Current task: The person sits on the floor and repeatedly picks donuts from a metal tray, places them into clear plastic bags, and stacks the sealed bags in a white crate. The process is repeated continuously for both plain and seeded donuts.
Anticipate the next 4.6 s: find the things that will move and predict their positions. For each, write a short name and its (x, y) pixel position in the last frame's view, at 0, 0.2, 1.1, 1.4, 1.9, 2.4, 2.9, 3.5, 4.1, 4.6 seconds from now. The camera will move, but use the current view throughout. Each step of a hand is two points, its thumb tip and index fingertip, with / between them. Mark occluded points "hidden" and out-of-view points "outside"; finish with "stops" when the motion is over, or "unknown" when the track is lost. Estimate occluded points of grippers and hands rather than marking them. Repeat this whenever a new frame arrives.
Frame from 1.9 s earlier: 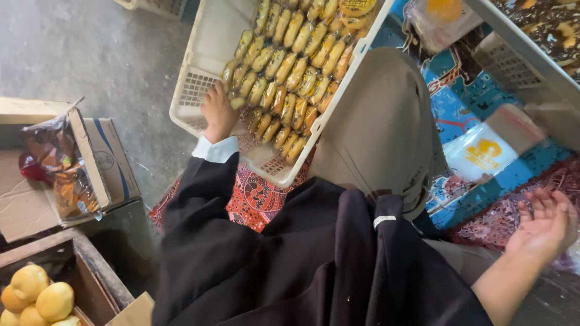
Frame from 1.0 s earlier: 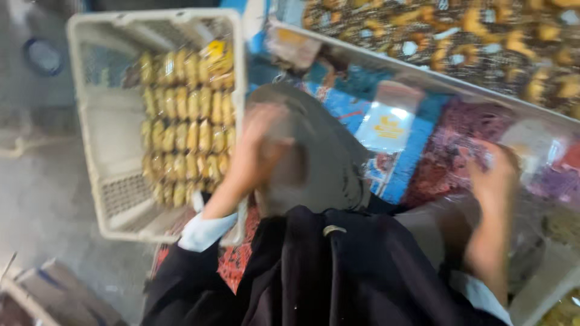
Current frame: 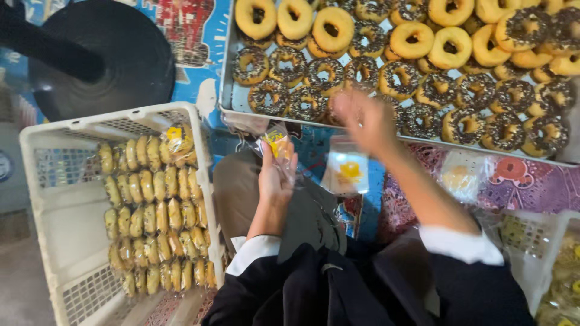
chocolate sprinkle donut with plain underside: (333, 29) (335, 33) (363, 182) (387, 237) (384, 302) (325, 227) (317, 206) (403, 177) stops
chocolate sprinkle donut with plain underside: (411, 40) (411, 40) (411, 40) (411, 40) (411, 40) (411, 40) (411, 40) (411, 40) (417, 51) (355, 207)
clear plastic bag with yellow logo: (278, 149) (285, 153) (363, 187) (384, 239) (385, 306) (325, 228) (316, 206) (403, 177) stops
clear plastic bag with yellow logo: (348, 168) (348, 168) (348, 168) (348, 168) (348, 168) (348, 168) (348, 168) (354, 175) (304, 178) (346, 187)
left hand: (264, 149)/(281, 141) (268, 150)/(285, 141) (372, 194)/(373, 179) (384, 238)/(386, 221) (382, 310)/(385, 319) (302, 226)/(303, 227) (298, 236)/(292, 217) (343, 185)/(339, 145) (283, 165)/(303, 161) (323, 157)/(340, 150)
right hand: (341, 109)/(340, 99) (328, 46)/(338, 39) (384, 228)/(408, 192) (403, 227)/(403, 222) (476, 257)/(470, 225) (348, 214)/(339, 211) (329, 212)/(332, 195) (340, 162)/(340, 156) (415, 81)/(423, 55) (380, 209)/(361, 194)

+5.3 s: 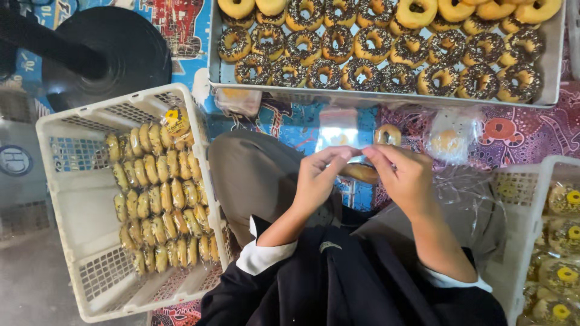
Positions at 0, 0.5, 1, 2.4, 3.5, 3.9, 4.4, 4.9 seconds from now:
chocolate sprinkle donut with plain underside: (359, 172) (319, 168) (284, 164) (391, 138) stops
chocolate sprinkle donut with plain underside: (416, 9) (416, 9) (416, 9) (416, 9) (352, 150) (368, 180) (333, 178) (298, 177)
clear plastic bag with yellow logo: (356, 168) (316, 165) (283, 164) (391, 138) stops
clear plastic bag with yellow logo: (338, 132) (338, 132) (338, 132) (325, 128) (344, 136) (365, 176) (328, 176) (296, 176)
left hand: (350, 161)/(355, 149) (358, 228)/(370, 226) (266, 180)/(268, 180) (304, 124)/(323, 124) (353, 135)/(359, 124) (361, 163)/(367, 158) (371, 236)/(378, 237) (282, 179)/(281, 178)
right hand: (376, 152)/(372, 145) (402, 192)/(379, 160) (315, 169)/(314, 166) (324, 178)/(324, 142) (366, 159)/(371, 133) (379, 156)/(379, 149) (430, 186)/(420, 151) (315, 165)/(312, 163)

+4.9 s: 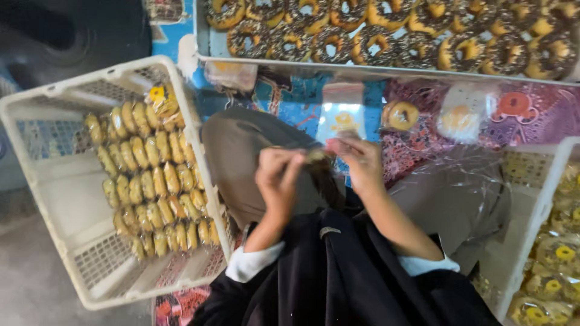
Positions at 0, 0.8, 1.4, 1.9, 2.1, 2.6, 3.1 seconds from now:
chocolate sprinkle donut with plain underside: (401, 116) (361, 148) (317, 182) hidden hidden hidden hidden
chocolate sprinkle donut with plain underside: (316, 158) (421, 130) (323, 174) (131, 126) (125, 113) (131, 103) (131, 103)
clear plastic bag with yellow logo: (401, 116) (361, 148) (317, 182) hidden hidden hidden hidden
clear plastic bag with yellow logo: (316, 158) (423, 130) (321, 175) (128, 124) (123, 110) (130, 101) (130, 101)
wrapped donut with yellow label: (94, 129) (94, 129) (94, 129) (94, 129) (94, 129) (96, 108) (101, 114)
left hand: (300, 160)/(298, 159) (413, 123)/(407, 116) (303, 201)/(324, 155) (142, 129)/(121, 118) (135, 109)/(128, 106) (89, 102)/(80, 95) (291, 123)/(293, 117)
right hand: (335, 147)/(331, 144) (431, 125)/(437, 119) (347, 139)/(324, 153) (362, 145)/(330, 156) (372, 153)/(342, 160) (378, 155)/(354, 157) (411, 152)/(414, 135)

